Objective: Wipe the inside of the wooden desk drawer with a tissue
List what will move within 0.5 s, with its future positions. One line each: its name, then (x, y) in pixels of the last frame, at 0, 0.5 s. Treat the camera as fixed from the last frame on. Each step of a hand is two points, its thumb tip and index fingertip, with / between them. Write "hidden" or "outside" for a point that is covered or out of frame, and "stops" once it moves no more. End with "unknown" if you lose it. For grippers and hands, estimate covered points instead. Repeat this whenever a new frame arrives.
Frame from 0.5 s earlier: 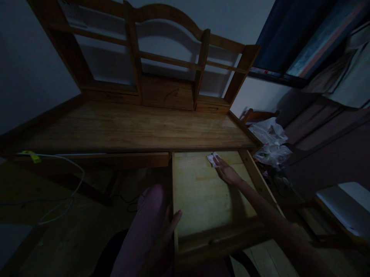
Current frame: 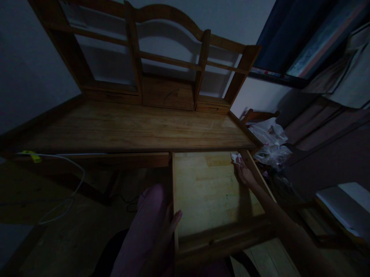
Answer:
white tissue: (236, 158) (239, 165)
right hand: (237, 166)/(236, 158) (241, 172)/(239, 166)

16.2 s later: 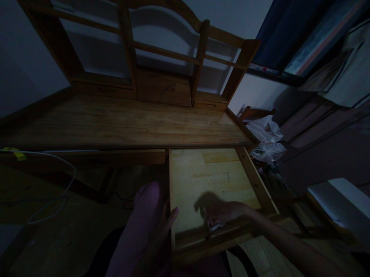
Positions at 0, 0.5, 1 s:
left hand: (176, 203)/(174, 196) (178, 206)/(176, 199) (176, 209)/(178, 204)

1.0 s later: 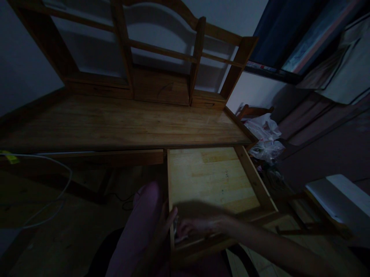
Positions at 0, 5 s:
left hand: (175, 209)/(177, 204) (176, 208)/(168, 194)

